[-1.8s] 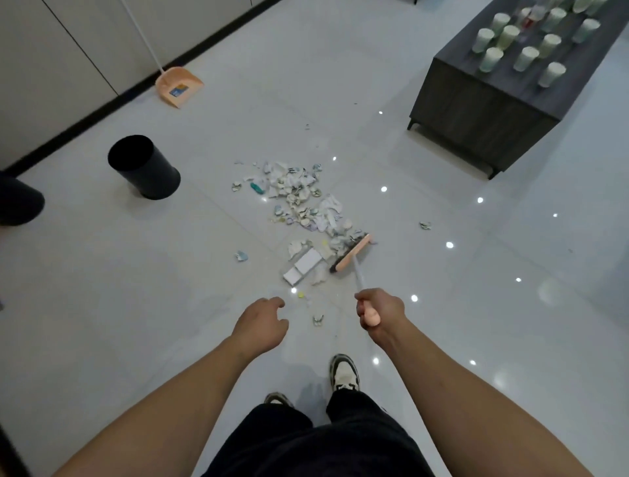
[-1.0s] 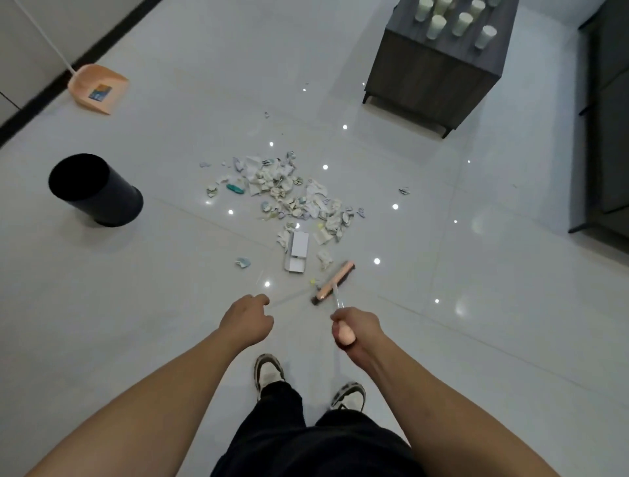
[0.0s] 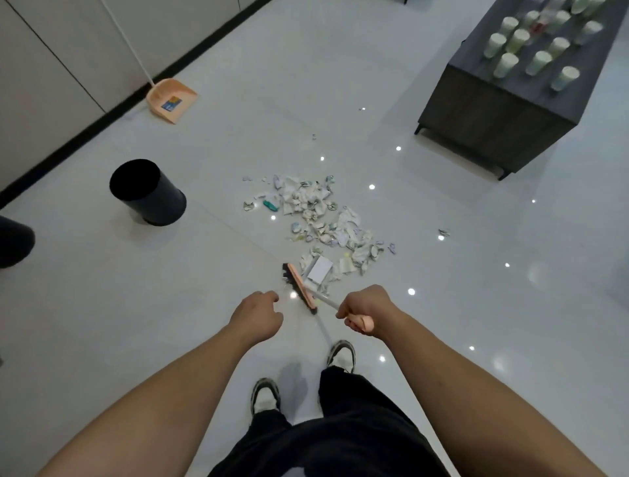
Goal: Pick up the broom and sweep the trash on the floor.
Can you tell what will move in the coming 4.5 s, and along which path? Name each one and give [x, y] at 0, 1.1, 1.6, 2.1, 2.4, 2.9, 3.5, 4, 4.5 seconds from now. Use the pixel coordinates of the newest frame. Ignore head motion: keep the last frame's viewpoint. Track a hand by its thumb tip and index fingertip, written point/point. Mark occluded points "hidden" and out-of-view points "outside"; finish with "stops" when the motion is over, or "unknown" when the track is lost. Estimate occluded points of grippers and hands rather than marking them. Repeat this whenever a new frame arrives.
peach broom with white handle: [320, 297] [422, 234] [472, 187] [489, 173] [440, 146] [419, 90] [413, 31] [376, 66] [357, 90]
pile of crumpled paper scraps: [326, 221] [323, 208] [323, 208] [323, 208] [394, 134] [315, 206] [315, 206] [315, 206] [357, 121]
small white cardboard box: [318, 270] [342, 236] stops
left hand: [278, 310]/[276, 294] [367, 222]/[368, 213] [389, 178]/[389, 172] [419, 174]/[411, 168] [402, 160]/[392, 155] [361, 130]/[350, 126] [382, 85]/[370, 88] [376, 98]/[364, 104] [365, 133]/[349, 139]
right hand: [340, 319]/[345, 311] [420, 260]/[423, 257] [465, 216]/[471, 208] [486, 194]/[483, 196] [462, 175]/[466, 169] [434, 115]/[436, 105] [423, 49]/[425, 42] [405, 71]/[400, 78] [395, 82]/[384, 84]

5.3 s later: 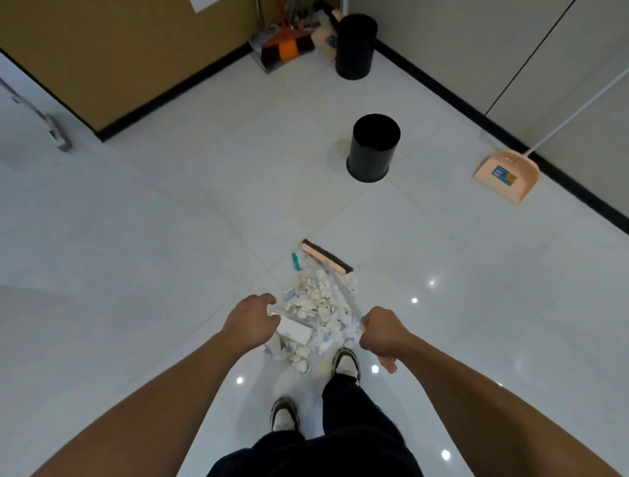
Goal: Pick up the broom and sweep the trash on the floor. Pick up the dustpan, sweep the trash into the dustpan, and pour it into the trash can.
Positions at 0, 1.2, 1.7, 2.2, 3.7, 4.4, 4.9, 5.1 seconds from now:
peach broom with white handle: [342, 285] [468, 384] [537, 383] [604, 242] outside outside [501, 202] [470, 215]
peach long-handled dustpan: [507, 173] [507, 173] [507, 173] [507, 173] outside outside [611, 181] [578, 221]
pile of crumpled paper scraps: [318, 310] [385, 382] [314, 316] stops
small teal and clear packet: [297, 262] [271, 283] stops
left hand: [277, 314]/[273, 298] [417, 366]/[410, 342] [529, 306]/[517, 284] [567, 211]/[556, 199] outside outside outside outside
right hand: [370, 342]/[372, 336] [504, 450]/[496, 435] [584, 445]/[568, 431] [623, 283]/[622, 279] outside [612, 114]/[611, 116] [492, 176]/[487, 185] [468, 189]/[461, 197]

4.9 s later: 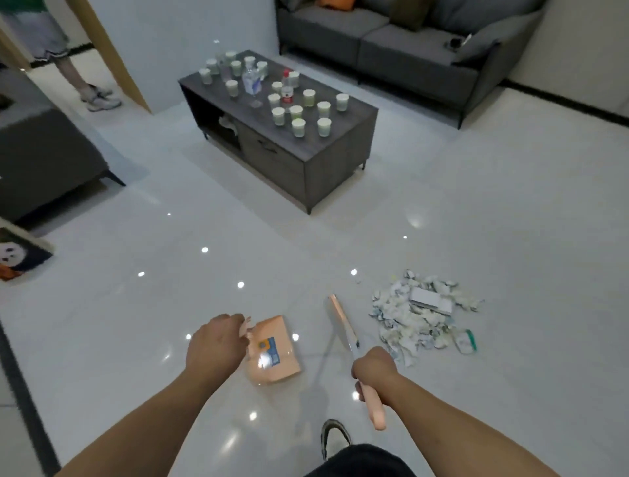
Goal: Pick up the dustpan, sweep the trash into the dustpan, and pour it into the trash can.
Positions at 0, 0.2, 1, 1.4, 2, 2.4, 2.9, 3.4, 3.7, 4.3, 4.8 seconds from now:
peach broom with white handle: [352, 342] [386, 317] [385, 227] [431, 222] [473, 286] [444, 263] [405, 225] [408, 248] [406, 294] [380, 444] outside
peach long-handled dustpan: [269, 350] [300, 316] [325, 261] [347, 259] [379, 274] [394, 297] [388, 288] [416, 289] [439, 307] [476, 438] outside
pile of crumpled paper scraps: [418, 317] [418, 317] [418, 317] [418, 317] [418, 317] [441, 260] [417, 236] [416, 226] [418, 249] [432, 387] outside
small white cardboard box: [430, 301] [430, 301] [430, 301] [430, 301] [430, 301] [448, 273] [434, 245] [421, 260] [413, 269] [413, 269] hidden
small teal and clear packet: [468, 340] [468, 340] [468, 340] [468, 340] [468, 340] [493, 226] [453, 202] hidden hidden hidden hidden
left hand: [242, 336]/[239, 336] [281, 277]/[279, 276] [326, 172]/[325, 172] [353, 164]/[352, 164] [419, 186]/[410, 186] [437, 205]/[435, 204] [417, 193]/[413, 192] [413, 175]/[411, 174] [417, 183]/[410, 182] [469, 273]/[461, 265] [534, 422]/[525, 403]
right hand: [360, 376]/[360, 369] [391, 347]/[393, 342] [384, 251]/[385, 250] [421, 250]/[426, 250] [438, 291]/[437, 288] [418, 274]/[417, 272] [379, 237]/[380, 237] [381, 259]/[380, 262] [363, 308]/[362, 311] [318, 428]/[318, 431] outside

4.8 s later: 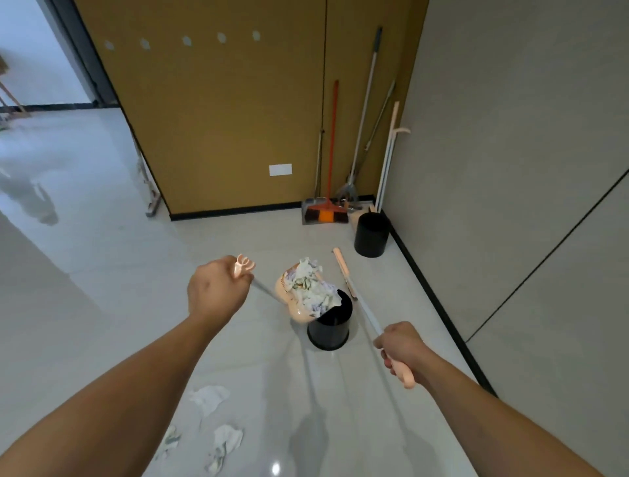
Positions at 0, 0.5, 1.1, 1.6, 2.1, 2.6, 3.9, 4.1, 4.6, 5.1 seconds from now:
peach broom with white handle: [365, 309] [365, 308] [368, 311] [374, 316] [377, 317] [375, 317] [361, 287] [360, 277] [360, 246] [333, 238]
peach long-handled dustpan: [303, 294] [298, 281] [302, 277] [309, 271] [314, 268] [315, 271] [288, 241] [299, 229] [294, 224] [280, 240]
pile of crumpled paper scraps: [313, 287] [311, 289] [314, 288] [321, 289] [322, 287] [320, 294] [330, 318] stops
left hand: [245, 271]/[238, 277] [275, 282]/[270, 276] [278, 292]/[275, 290] [284, 300]/[286, 298] [279, 299]/[286, 300] [271, 296]/[281, 297] [250, 238]/[247, 235] [253, 215]/[248, 214] [268, 217]/[265, 215] [249, 240]/[245, 238]
right hand: [383, 348]/[383, 347] [381, 345]/[380, 340] [383, 353]/[384, 349] [390, 360]/[390, 356] [390, 360]/[391, 359] [389, 357]/[392, 351] [363, 314]/[363, 315] [364, 289]/[363, 289] [364, 256]/[363, 260] [339, 253]/[335, 252]

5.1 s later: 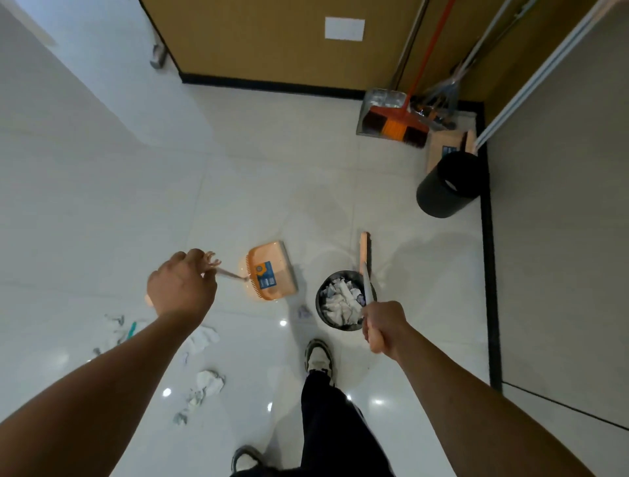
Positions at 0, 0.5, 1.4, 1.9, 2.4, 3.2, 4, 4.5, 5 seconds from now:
peach broom with white handle: [368, 281] [280, 303] [182, 408] [196, 340] [111, 405] outside outside outside outside
peach long-handled dustpan: [268, 271] [197, 301] [66, 463] [42, 465] outside outside outside outside outside
left hand: [208, 271]/[201, 268] [134, 323]/[126, 322] outside outside outside outside outside outside outside
right hand: [367, 320]/[362, 314] [291, 337]/[288, 340] [216, 433]/[218, 437] [213, 371]/[212, 374] [144, 405]/[145, 405] outside outside outside outside

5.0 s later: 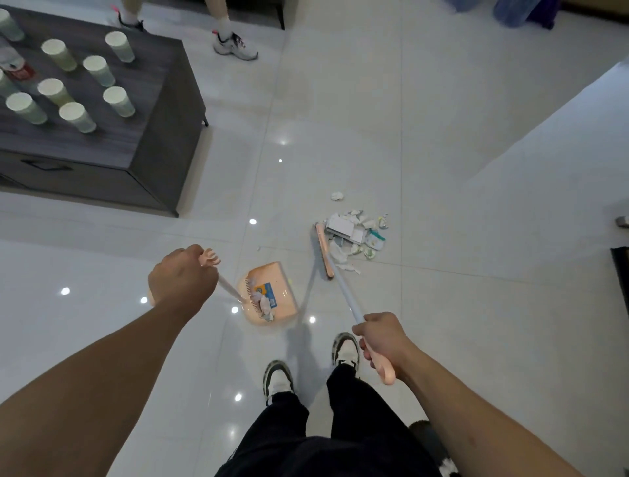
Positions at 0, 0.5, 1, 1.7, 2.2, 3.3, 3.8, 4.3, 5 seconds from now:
peach broom with white handle: [344, 289] [315, 241] [294, 259] [311, 272] [298, 267] [290, 293] [308, 279] [285, 320] [287, 297]
peach long-handled dustpan: [267, 293] [260, 275] [253, 282] [256, 293] [254, 300] [246, 311] [230, 327] [228, 333] [193, 365]
left hand: [200, 266]/[200, 270] [181, 287]/[177, 295] [184, 304]/[189, 315] [184, 317]/[187, 326] [187, 308]/[189, 316] [183, 320]/[179, 324] [163, 332]/[164, 330] [167, 330]/[167, 326] [124, 373]/[124, 371]
right hand: [357, 335]/[361, 330] [344, 268]/[353, 255] [333, 280]/[332, 279] [337, 301]/[339, 295] [332, 292]/[332, 278] [331, 314]/[333, 308] [341, 313]/[341, 314] [338, 327]/[331, 320] [308, 337]/[315, 323]

